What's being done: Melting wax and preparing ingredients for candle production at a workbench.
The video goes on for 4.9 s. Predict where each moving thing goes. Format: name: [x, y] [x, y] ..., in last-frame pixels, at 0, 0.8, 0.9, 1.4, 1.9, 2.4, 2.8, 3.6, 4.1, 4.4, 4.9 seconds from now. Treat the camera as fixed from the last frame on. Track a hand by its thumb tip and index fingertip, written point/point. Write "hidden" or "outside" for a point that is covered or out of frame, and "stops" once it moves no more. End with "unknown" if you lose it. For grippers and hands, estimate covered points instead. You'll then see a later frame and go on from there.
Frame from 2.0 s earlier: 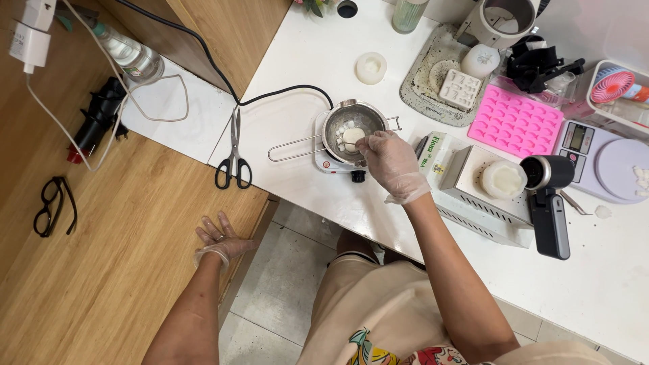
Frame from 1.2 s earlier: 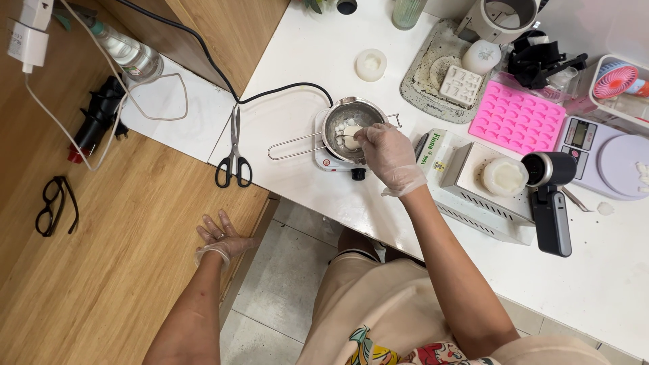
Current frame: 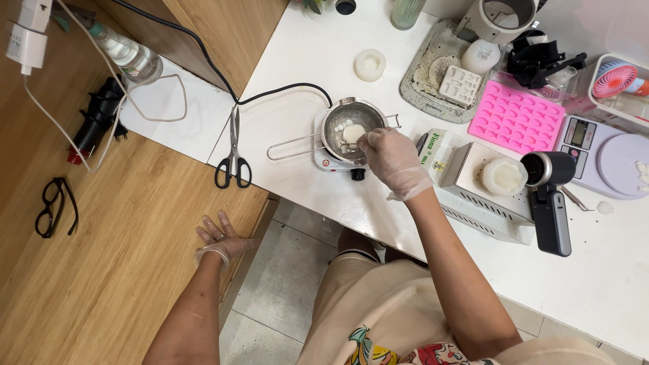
metal stirring spoon: [356, 148] [354, 145] [355, 136] [356, 141] [358, 142] [362, 138] [364, 133] [358, 132] hidden hidden hidden
left hand: [258, 238]/[225, 223] [260, 236]/[225, 221] [260, 238]/[226, 223] [261, 238]/[226, 223] [263, 236]/[225, 217] [260, 237]/[226, 224] [248, 266]/[225, 228] [260, 240]/[227, 224] [260, 233]/[225, 219] stops
right hand: [364, 147]/[364, 148] [359, 147]/[361, 148] [364, 143]/[361, 143] [364, 147]/[360, 143] [367, 149]/[363, 146] [371, 143]/[371, 142] [375, 134]/[372, 135] [374, 122]/[378, 125] [360, 137]/[366, 140] [358, 133]/[363, 135] [354, 134]/[361, 135]

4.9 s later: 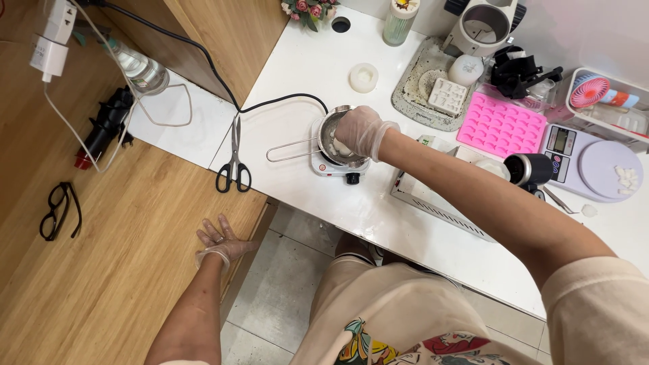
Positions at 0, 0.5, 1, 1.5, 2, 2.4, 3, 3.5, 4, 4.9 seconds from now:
metal stirring spoon: hidden [348, 137] [358, 140] [371, 145] [364, 152] [363, 152] [363, 130] [357, 131] [358, 123] [367, 122]
left hand: [260, 238]/[222, 220] [258, 239]/[225, 225] [255, 237]/[217, 213] [290, 249]/[260, 233] [278, 238]/[262, 221] [259, 243]/[218, 221] [260, 248]/[220, 225] stops
right hand: [350, 140]/[357, 142] [355, 134]/[362, 138] [368, 147]/[363, 140] [382, 152]/[378, 142] [376, 162]/[371, 151] [376, 165]/[371, 155] [375, 128]/[372, 128] [367, 137]/[363, 132] [370, 131]/[368, 128] [378, 132]/[373, 127]

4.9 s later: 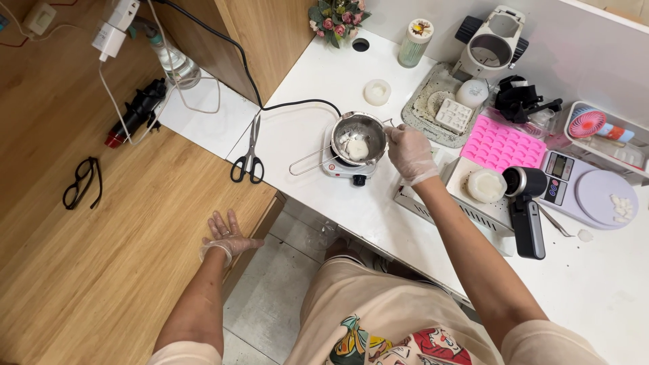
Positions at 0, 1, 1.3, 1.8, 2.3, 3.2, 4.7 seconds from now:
metal stirring spoon: [378, 126] [378, 138] [381, 133] [369, 139] [374, 142] [373, 143] [371, 146]

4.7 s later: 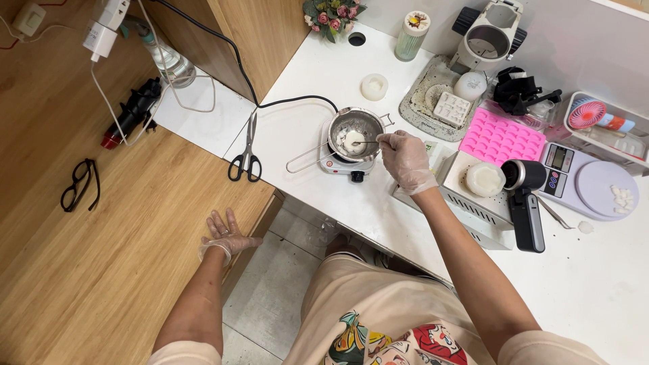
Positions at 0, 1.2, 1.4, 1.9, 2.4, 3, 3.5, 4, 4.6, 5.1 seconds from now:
metal stirring spoon: [368, 142] [379, 139] [370, 144] [362, 140] [364, 134] [356, 135] stops
right hand: [383, 144]/[380, 140] [389, 141]/[386, 136] [382, 146]/[379, 141] [373, 143]/[371, 138] [375, 136]/[372, 135] [369, 129]/[369, 132] [369, 130]/[369, 131] [365, 130]/[367, 130] stops

